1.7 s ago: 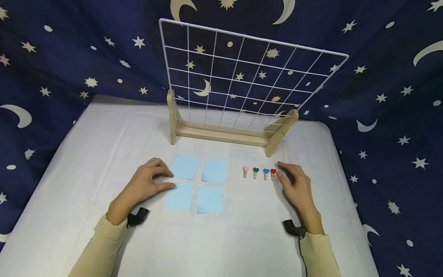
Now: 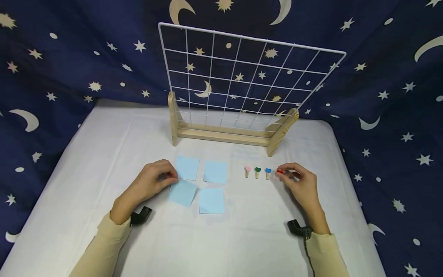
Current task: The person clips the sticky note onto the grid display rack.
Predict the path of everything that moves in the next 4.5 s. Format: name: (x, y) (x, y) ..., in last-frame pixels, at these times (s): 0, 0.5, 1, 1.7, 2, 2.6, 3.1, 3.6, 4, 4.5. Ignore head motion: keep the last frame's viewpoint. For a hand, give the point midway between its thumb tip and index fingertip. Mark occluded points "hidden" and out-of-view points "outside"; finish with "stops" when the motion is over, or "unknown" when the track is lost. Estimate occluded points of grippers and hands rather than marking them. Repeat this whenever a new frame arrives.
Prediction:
light blue sticky note: (183, 192) (188, 168) (192, 151) (192, 141) (192, 136) (194, 130) (194, 126) (193, 125) stops
red heart clothespin: (280, 172) (265, 162) (247, 150) (232, 141) (225, 134) (215, 121) (207, 116) (200, 114) (198, 113) (195, 114)
left hand: (183, 181) (188, 159) (191, 142) (190, 132) (190, 128) (192, 122) (192, 118) (191, 117) stops
right hand: (286, 172) (273, 163) (255, 150) (241, 140) (233, 134) (223, 120) (214, 114) (208, 113) (205, 111) (203, 111)

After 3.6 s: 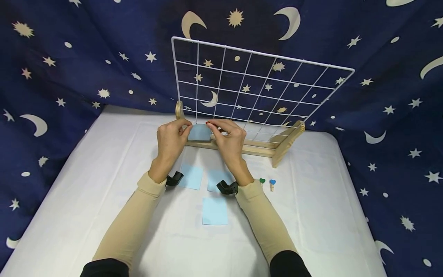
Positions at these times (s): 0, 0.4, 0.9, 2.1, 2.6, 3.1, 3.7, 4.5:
left hand: (198, 125) (199, 125) (197, 122) (196, 122) (194, 122) (191, 131) (196, 153) (191, 168)
right hand: (215, 122) (212, 120) (210, 120) (225, 121) (253, 144) (273, 163) (283, 172) (281, 181)

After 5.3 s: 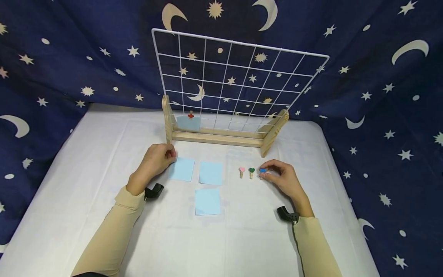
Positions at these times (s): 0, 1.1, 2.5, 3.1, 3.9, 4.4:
light blue sticky note: (182, 169) (191, 151) (212, 136) (216, 129) stops
blue heart clothespin: (263, 171) (260, 159) (234, 129) (226, 122) stops
left hand: (181, 159) (187, 144) (210, 129) (213, 124) stops
right hand: (269, 171) (267, 160) (242, 128) (233, 120) (232, 119) (234, 116)

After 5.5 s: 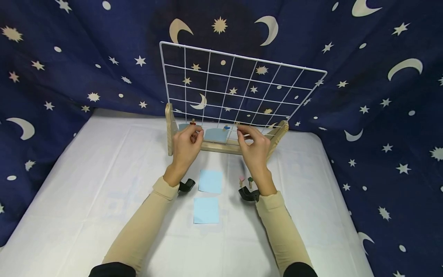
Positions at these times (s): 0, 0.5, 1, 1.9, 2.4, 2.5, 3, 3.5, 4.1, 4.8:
light blue sticky note: (210, 182) (210, 182) (210, 182) (210, 182) (211, 180) (211, 180) (210, 180) (210, 180) (215, 177) (229, 161)
green heart clothespin: (251, 182) (251, 182) (251, 182) (251, 178) (252, 178) (252, 178) (251, 180) (251, 181) (254, 177) (266, 154)
left hand: (209, 131) (206, 140) (207, 154) (212, 174) (211, 172) (211, 172) (212, 172) (211, 172) (215, 168) (230, 153)
right hand: (246, 129) (253, 139) (261, 156) (258, 177) (257, 180) (256, 180) (258, 181) (259, 182) (262, 179) (273, 155)

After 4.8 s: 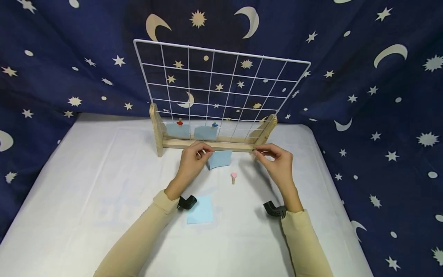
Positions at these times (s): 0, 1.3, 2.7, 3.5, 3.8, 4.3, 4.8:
light blue sticky note: (219, 159) (235, 142) (234, 135) stops
green heart clothespin: (255, 150) (244, 128) stops
left hand: (220, 152) (234, 134) (234, 130) (229, 134) (223, 140) (218, 153) (202, 167)
right hand: (263, 151) (252, 126) (249, 126) (255, 129) (259, 134) (254, 156) (254, 169)

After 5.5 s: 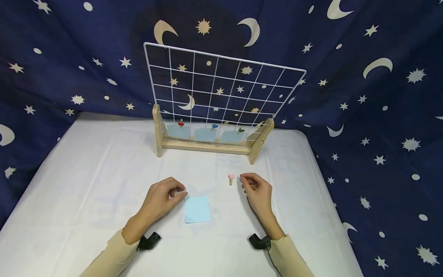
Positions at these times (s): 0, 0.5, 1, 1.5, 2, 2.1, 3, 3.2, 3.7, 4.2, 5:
light blue sticky note: (197, 209) (197, 209) (198, 210) (197, 211) (198, 211) (198, 210) (198, 210) (198, 210) (197, 209) (196, 203) (190, 165)
pink heart clothespin: (231, 178) (231, 179) (231, 179) (232, 180) (232, 182) (234, 182) (232, 181) (231, 183) (232, 181) (238, 176) (227, 160)
left hand: (192, 193) (196, 209) (196, 210) (197, 209) (195, 205) (195, 205) (195, 204) (195, 204) (194, 201) (192, 195) (190, 159)
right hand: (249, 177) (241, 177) (238, 181) (240, 182) (243, 183) (246, 183) (238, 181) (238, 183) (241, 180) (246, 175) (237, 158)

